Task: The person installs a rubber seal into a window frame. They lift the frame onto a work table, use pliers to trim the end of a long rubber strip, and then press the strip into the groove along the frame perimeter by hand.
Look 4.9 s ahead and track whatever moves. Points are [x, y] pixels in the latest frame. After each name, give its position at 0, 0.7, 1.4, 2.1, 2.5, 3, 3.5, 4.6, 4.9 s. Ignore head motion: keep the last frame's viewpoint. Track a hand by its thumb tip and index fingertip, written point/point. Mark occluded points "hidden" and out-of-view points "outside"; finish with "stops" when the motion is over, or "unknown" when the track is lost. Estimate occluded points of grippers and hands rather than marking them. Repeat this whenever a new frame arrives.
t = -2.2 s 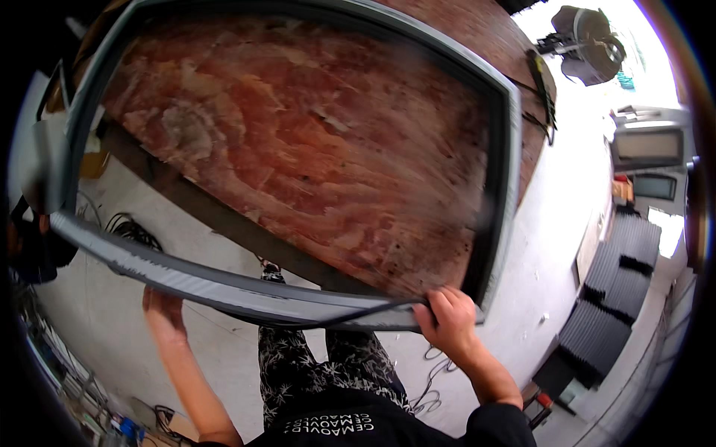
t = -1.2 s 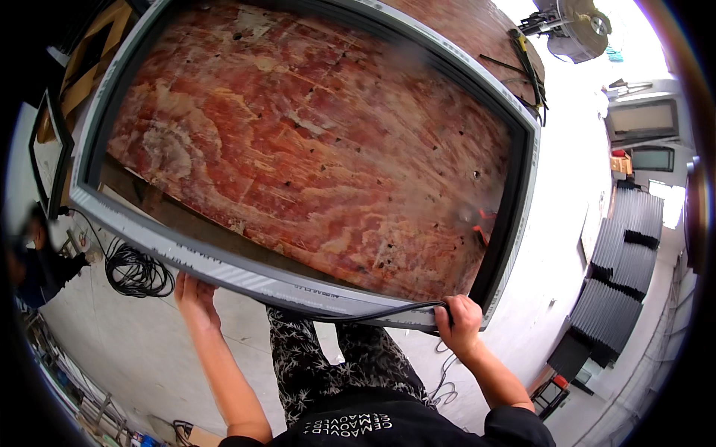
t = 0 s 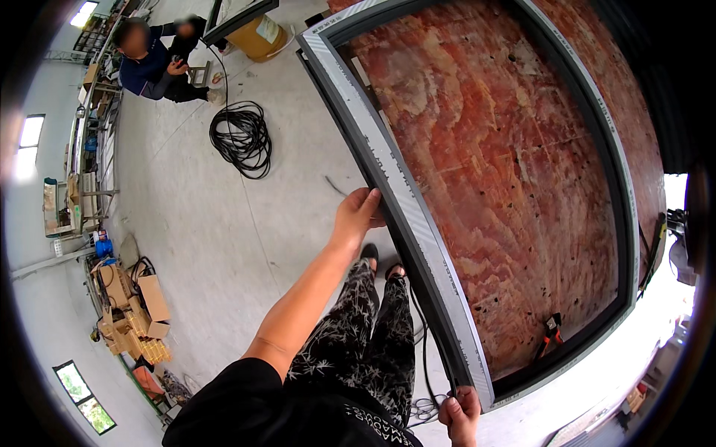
grey aluminium window frame: [405, 201] [429, 208] [429, 242] [434, 248] [436, 249] [442, 254] [449, 265] [448, 275] [449, 272]
black rubber seal strip: [427, 369] [439, 340] [401, 332] [454, 420] [472, 419] [471, 419] [463, 419] [465, 414] [457, 414]
left hand: [376, 191]/[384, 196] [396, 209]/[406, 212] [378, 190]/[389, 193] [380, 190]/[390, 190] [385, 196]/[396, 199] [393, 207]/[397, 211] [400, 216]/[404, 218] [406, 241]/[413, 245] [401, 240]/[411, 241]
right hand: [450, 399]/[451, 390] [482, 380]/[474, 381] [400, 418]/[390, 410] outside [489, 425]/[474, 428] [482, 426]/[470, 427] [471, 432]/[454, 439] [474, 421]/[463, 423] [468, 425]/[457, 427]

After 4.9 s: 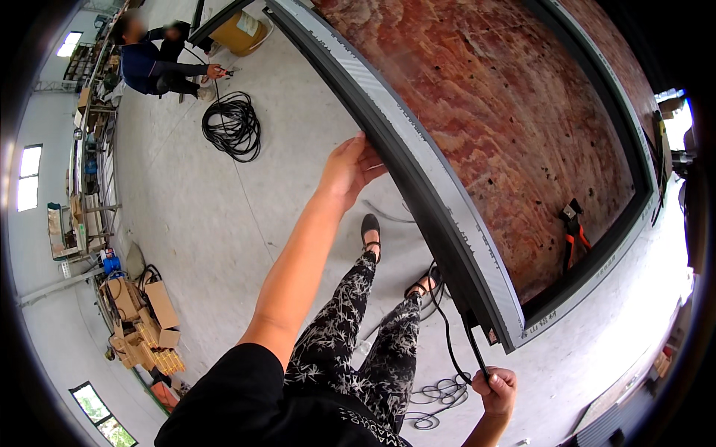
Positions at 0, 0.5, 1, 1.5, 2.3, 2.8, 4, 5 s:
grey aluminium window frame: [427, 165] [427, 165] [429, 171] [427, 178] [432, 181] [432, 177] [436, 194] [443, 200]
black rubber seal strip: [477, 352] [494, 353] [493, 355] [493, 348] [492, 351] [487, 350] [496, 348] [483, 347]
left hand: [365, 130]/[380, 138] [371, 139]/[385, 144] [381, 144]/[390, 150] [383, 158]/[399, 164] [403, 176]/[409, 181] [420, 208]/[422, 210] [456, 274]/[461, 274] [468, 294]/[467, 296]
right hand: [495, 378]/[482, 385] [499, 370]/[502, 368] [509, 371]/[490, 390] [500, 363]/[493, 365] [498, 356]/[490, 359] [490, 354]/[488, 361] [491, 349]/[496, 352] [494, 350]/[488, 368]

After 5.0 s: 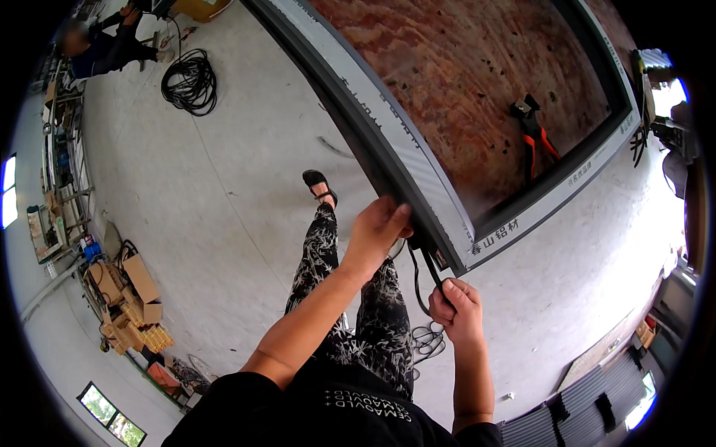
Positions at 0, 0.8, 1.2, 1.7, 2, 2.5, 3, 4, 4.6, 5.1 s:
grey aluminium window frame: [369, 101] [375, 108] [375, 109] [362, 104] [351, 85] [283, 74] [222, 92] [295, 6] outside outside
black rubber seal strip: [434, 274] [440, 265] [441, 265] [449, 274] [434, 268] [375, 270] [347, 197] [239, 174] [265, 39] [265, 45]
orange-handled pliers: [531, 131] [531, 131] [531, 131] [531, 131] [531, 131] [511, 87] [466, 132] [431, 223] [443, 60] [442, 76]
left hand: [408, 206]/[409, 212] [421, 227]/[422, 233] [433, 242]/[429, 246] [433, 249]/[432, 253] [421, 237]/[430, 243] [367, 251]/[375, 256] [283, 241]/[289, 231] [236, 168]/[243, 175] [258, 9]/[263, 21] [264, 14]/[270, 28]
right hand: [449, 279]/[444, 302] [443, 278]/[450, 292] [443, 277]/[448, 286] [459, 282]/[466, 279] [541, 151]/[555, 142] [506, 119]/[523, 108] [471, 161]/[486, 143] [410, 220]/[426, 206] [418, 53]/[436, 52] [416, 71]/[439, 66]

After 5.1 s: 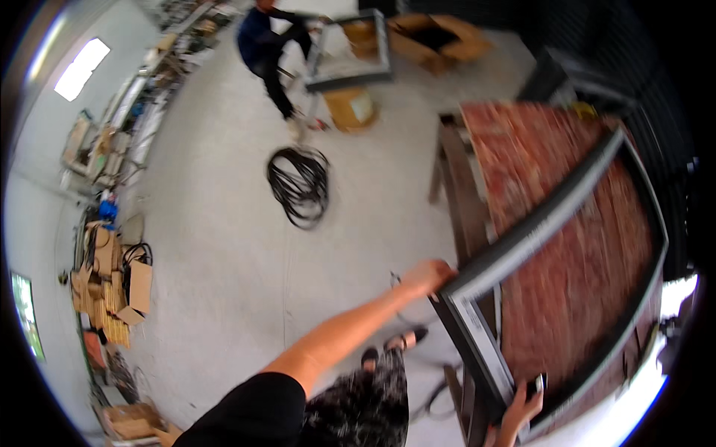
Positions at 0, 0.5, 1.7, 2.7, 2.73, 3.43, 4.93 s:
grey aluminium window frame: [543, 223] [531, 238] [501, 251] stops
black rubber seal strip: [439, 302] [413, 296] [418, 296] [418, 292] [417, 291] [413, 296] [404, 317]
orange-handled pliers: [534, 390] [531, 390] [419, 329] [415, 323] [414, 323] [493, 366] [559, 294]
left hand: [453, 274]/[446, 280] [403, 299]/[404, 307] [410, 297]/[407, 297] [411, 290]/[407, 288] [411, 290]/[406, 288] [406, 296]/[406, 295] [427, 288]/[421, 293]
right hand: [525, 386]/[536, 381] [526, 386]/[526, 388] [410, 335]/[418, 327] [405, 330]/[414, 320] [404, 330]/[413, 320] [471, 378]/[479, 368] [397, 337]/[391, 333]

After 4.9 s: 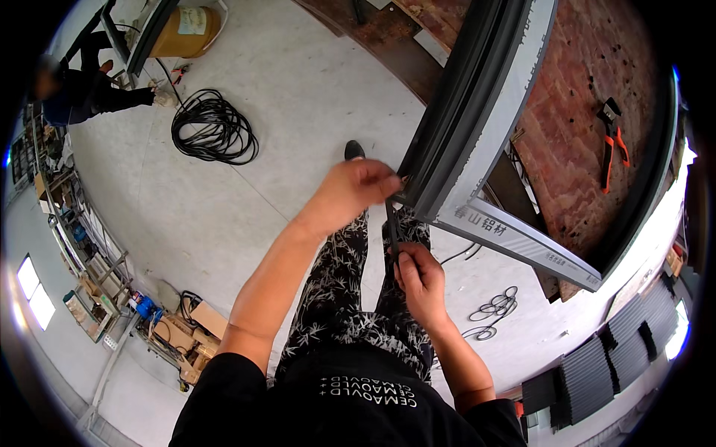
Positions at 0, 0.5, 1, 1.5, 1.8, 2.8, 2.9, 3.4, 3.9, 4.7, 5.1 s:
grey aluminium window frame: [492, 106] [492, 106] [492, 106] [483, 101] [484, 98] [510, 43] [519, 30] outside hidden outside outside
black rubber seal strip: [393, 229] [412, 229] [416, 233] [414, 219] [412, 220] [517, 264] [516, 261] [377, 174] [360, 163] [413, 236] [384, 215]
left hand: [396, 177]/[394, 183] [397, 144]/[403, 158] [394, 211]/[398, 200] [389, 199]/[397, 198] [390, 196]/[391, 201] [399, 200]/[413, 199] [401, 199]/[414, 199] [253, 62]/[272, 67] [260, 57]/[278, 69] stops
right hand: [403, 255]/[393, 251] [417, 251]/[427, 233] [418, 246]/[426, 233] [428, 231]/[435, 223] [426, 233]/[428, 229] [596, 261]/[597, 255] [590, 254]/[588, 261] [481, 250]/[486, 225] [476, 266]/[482, 256] [474, 301]/[447, 312] [431, 302]/[436, 292]

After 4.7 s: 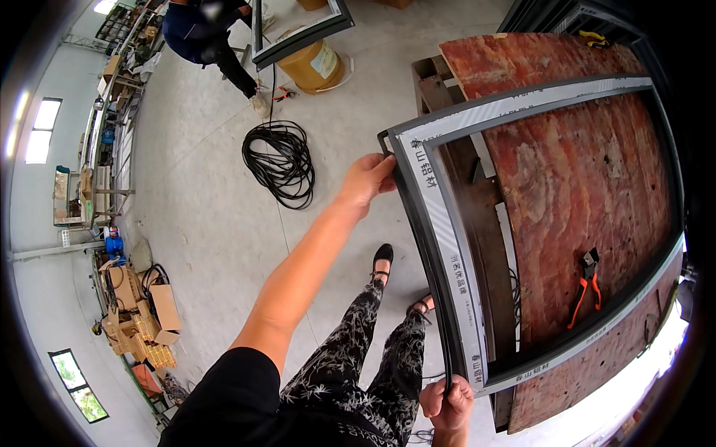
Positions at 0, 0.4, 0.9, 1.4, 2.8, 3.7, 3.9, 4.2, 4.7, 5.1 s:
grey aluminium window frame: [531, 103] [531, 102] [525, 100] [522, 101] [521, 97] [524, 100] [526, 99] [449, 116] [458, 271] [453, 271]
black rubber seal strip: [442, 330] [424, 310] [433, 323] [433, 322] [440, 334] [438, 339] [432, 344] [445, 386] [455, 402] [445, 387]
left hand: [392, 156]/[398, 166] [395, 156]/[400, 166] [395, 165]/[403, 170] [395, 159]/[404, 170] [422, 238]/[425, 243] [430, 273]/[436, 277] [428, 271]/[433, 274] [433, 267]/[437, 270] [432, 274]/[436, 277] [433, 288]/[435, 289]
right hand: [461, 387]/[436, 392] [421, 385]/[428, 379] [451, 373]/[430, 381] [446, 367]/[426, 369] [452, 355]/[435, 365] [444, 351]/[432, 356] [426, 381]/[431, 372] [443, 420]/[452, 418] [462, 423]/[452, 427] [453, 414]/[447, 414]

